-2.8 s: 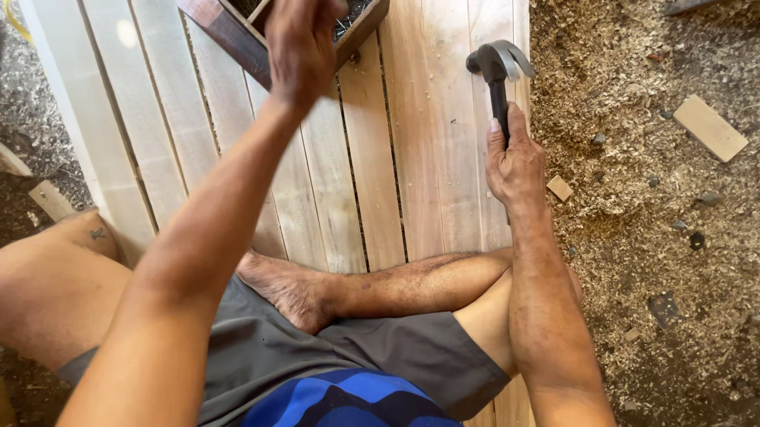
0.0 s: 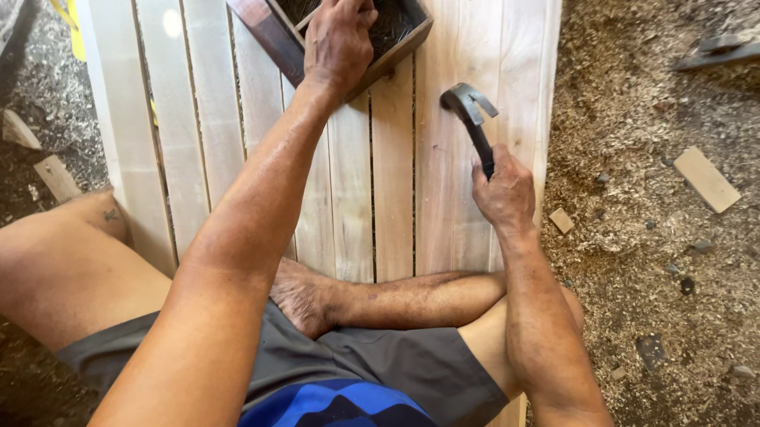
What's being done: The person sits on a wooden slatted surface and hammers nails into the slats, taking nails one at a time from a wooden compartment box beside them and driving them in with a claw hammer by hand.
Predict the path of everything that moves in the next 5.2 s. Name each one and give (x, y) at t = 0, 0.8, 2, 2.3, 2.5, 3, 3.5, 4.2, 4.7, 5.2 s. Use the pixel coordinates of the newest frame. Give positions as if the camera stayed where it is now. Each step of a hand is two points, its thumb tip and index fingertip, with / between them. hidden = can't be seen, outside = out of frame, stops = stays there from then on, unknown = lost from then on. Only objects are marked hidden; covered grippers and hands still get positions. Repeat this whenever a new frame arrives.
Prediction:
claw hammer: (473, 121) (462, 149) (439, 168) (452, 162) (446, 157) (445, 150) (444, 147) (419, 169) (416, 165) (403, 180)
left hand: (371, 10)/(370, 5) (390, 140)/(393, 134) (400, 146)/(405, 137) (394, 146)/(401, 138) (373, 86)/(377, 79) (376, 31)/(380, 31) (377, 19)/(375, 19) (352, 145)/(353, 140) (361, 153)/(362, 149) (362, 153)/(363, 150)
right hand: (475, 162)/(486, 159) (465, 188)/(480, 190) (450, 202)/(462, 202) (459, 199)/(469, 200) (457, 192)/(466, 194) (451, 184)/(461, 181) (450, 182)/(462, 182) (426, 202)/(439, 201) (417, 207)/(428, 201) (406, 213)/(415, 198)

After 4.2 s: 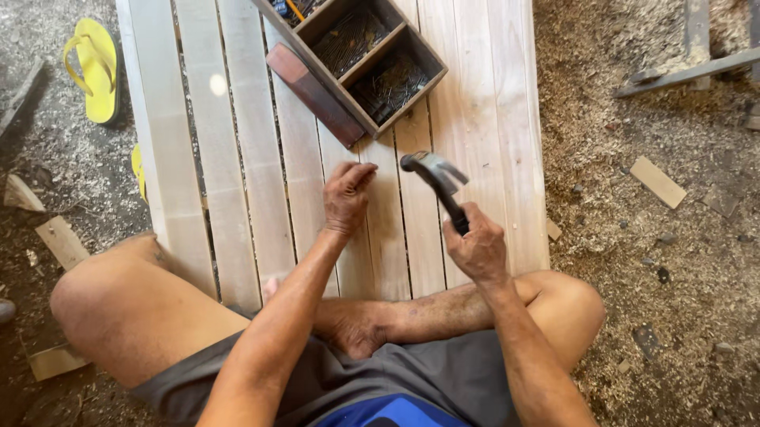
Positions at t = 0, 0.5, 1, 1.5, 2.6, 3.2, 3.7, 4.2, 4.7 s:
claw hammer: (441, 187) (441, 184) (432, 197) (417, 187) (410, 176) (416, 173) (375, 194) (378, 205) (386, 231)
small metal nail: hidden hidden hidden hidden (332, 136) (343, 183) (345, 182) (344, 188) hidden
left hand: (371, 175)/(372, 170) (380, 181)/(380, 177) (380, 181)/(381, 178) (379, 119)/(379, 108) (330, 137)/(331, 131) (340, 183)/(342, 180) (340, 186)/(344, 180) (335, 186)/(341, 177) (398, 84)/(400, 87)
right hand: (450, 215)/(460, 213) (446, 219)/(454, 212) (437, 225)/(445, 211) (431, 220)/(437, 215) (423, 209)/(429, 204) (416, 204)/(426, 207) (388, 226)/(400, 225) (393, 232)/(403, 231) (398, 240)/(406, 235)

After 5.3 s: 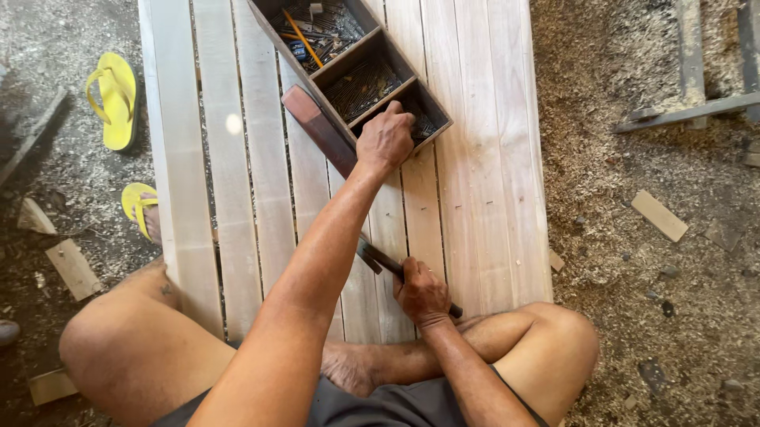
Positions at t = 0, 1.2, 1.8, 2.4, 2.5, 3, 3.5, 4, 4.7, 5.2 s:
claw hammer: (382, 259) (361, 232) (357, 235) (349, 233) (359, 234) (368, 246) (365, 243) (361, 231) (346, 221) (311, 225)
small metal nail: hidden hidden hidden hidden hidden hidden hidden (337, 146) (275, 220) (281, 220)
left hand: (405, 124)/(412, 125) (312, 225)/(315, 221) (315, 225)/(315, 221) (303, 218)/(304, 210) (297, 199)/(297, 187) (399, 133)/(399, 137) (399, 130)/(399, 127) (326, 142)/(331, 136) (271, 224)/(274, 217) (283, 223)/(283, 219)
right hand: (400, 268)/(407, 267) (372, 267)/(383, 275) (362, 269)/(369, 276) (360, 261)/(373, 266) (367, 255)/(380, 261) (367, 257)/(384, 265) (365, 255)/(383, 263) (369, 250)/(384, 258) (356, 254)/(364, 267) (319, 263)/(330, 259)

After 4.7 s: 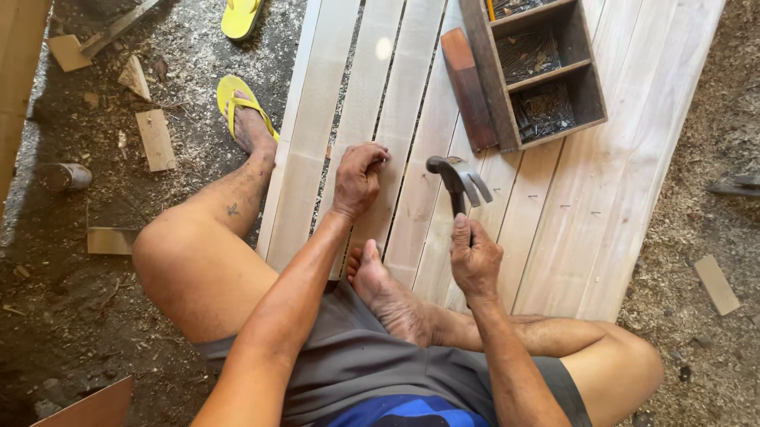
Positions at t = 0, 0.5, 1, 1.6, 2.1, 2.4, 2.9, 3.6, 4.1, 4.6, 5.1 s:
claw hammer: (457, 184) (436, 175) (450, 174) (432, 205) (436, 244) (434, 242) (440, 235) (434, 198) (412, 163) (377, 159) (389, 172)
small metal nail: hidden hidden hidden hidden hidden hidden hidden (333, 145) (349, 154) stops
left hand: (376, 161)/(383, 156) (385, 165)/(388, 160) (386, 165)/(388, 162) (405, 143)/(407, 136) (549, 109)/(551, 110) (550, 109)/(559, 110) (558, 103)/(569, 97) (332, 146)/(332, 141) (346, 151)/(349, 149) stops
right hand: (459, 218)/(454, 234) (437, 214)/(438, 214) (442, 214)/(440, 212) (436, 226)/(444, 235) (428, 234)/(435, 233) (427, 239)/(438, 231) (429, 230)/(444, 234) (437, 222)/(451, 234) (419, 201)/(429, 214) (389, 193)/(401, 204) (398, 202)/(409, 213)

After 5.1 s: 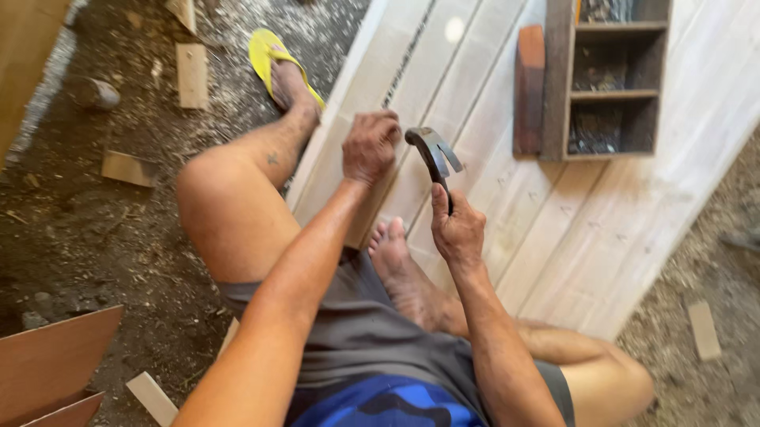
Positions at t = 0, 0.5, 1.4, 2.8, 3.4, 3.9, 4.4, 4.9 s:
claw hammer: (433, 157) (448, 206) (449, 228) (389, 114) (387, 117) (446, 207) (438, 214) (444, 204)
reddish-brown wooden block: (528, 90) (528, 90) (528, 90) (528, 90) (528, 90) (528, 90) (503, 96) (394, 111)
left hand: (393, 132)/(395, 130) (564, 132)/(566, 128) (595, 132)/(602, 134) (354, 111)/(358, 107) (357, 112)/(357, 108) (458, 137)/(471, 117) (512, 120)/(524, 114) (407, 125)/(414, 102)
right hand: (436, 188)/(442, 202) (446, 215)/(459, 223) (447, 223)/(453, 222) (394, 143)/(407, 162) (393, 148)/(406, 170) (446, 222)/(460, 233) (445, 229)/(461, 241) (450, 225)/(465, 236)

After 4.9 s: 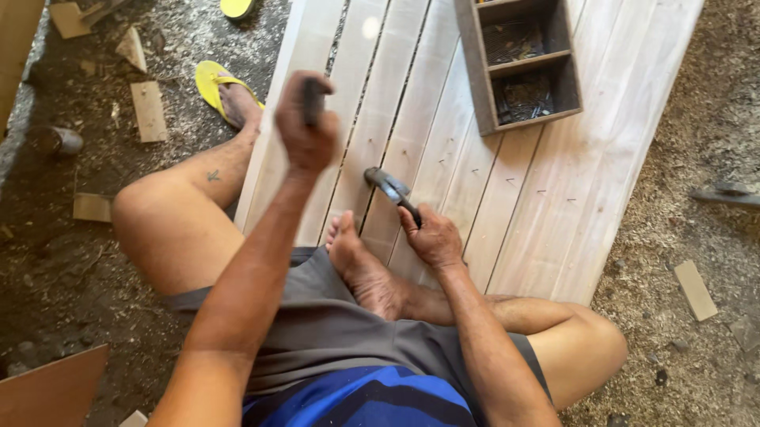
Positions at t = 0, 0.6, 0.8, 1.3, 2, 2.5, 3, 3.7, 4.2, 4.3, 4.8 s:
claw hammer: (393, 192) (390, 151) (359, 170) (333, 179) (332, 86) (346, 91) (358, 136) (316, 116) (316, 128) (331, 141) (441, 150)
reddish-brown wooden block: (311, 103) (296, 146) (324, 169) (300, 164) (300, 160) (302, 162) (293, 175) (260, 168) (288, 169) (287, 173) (329, 149)
left hand: (328, 115)/(329, 92) (303, 149)/(307, 135) (333, 154)/(325, 145) (315, 149)/(308, 142) (308, 151)/(307, 146) (310, 151)/(309, 145) (300, 162)/(301, 155) (284, 166)/(286, 159) (301, 168)/(304, 156) (299, 171)/(301, 158) (340, 156)/(346, 145)
right hand: (401, 211)/(419, 221) (392, 191)/(399, 209) (363, 197)/(372, 199) (349, 203)/(357, 189) (351, 130)/(356, 142) (348, 130)/(353, 130) (367, 168)/(380, 182) (332, 135)/(349, 150) (330, 147)/(349, 157) (344, 167)/(359, 178) (445, 188)/(432, 213)

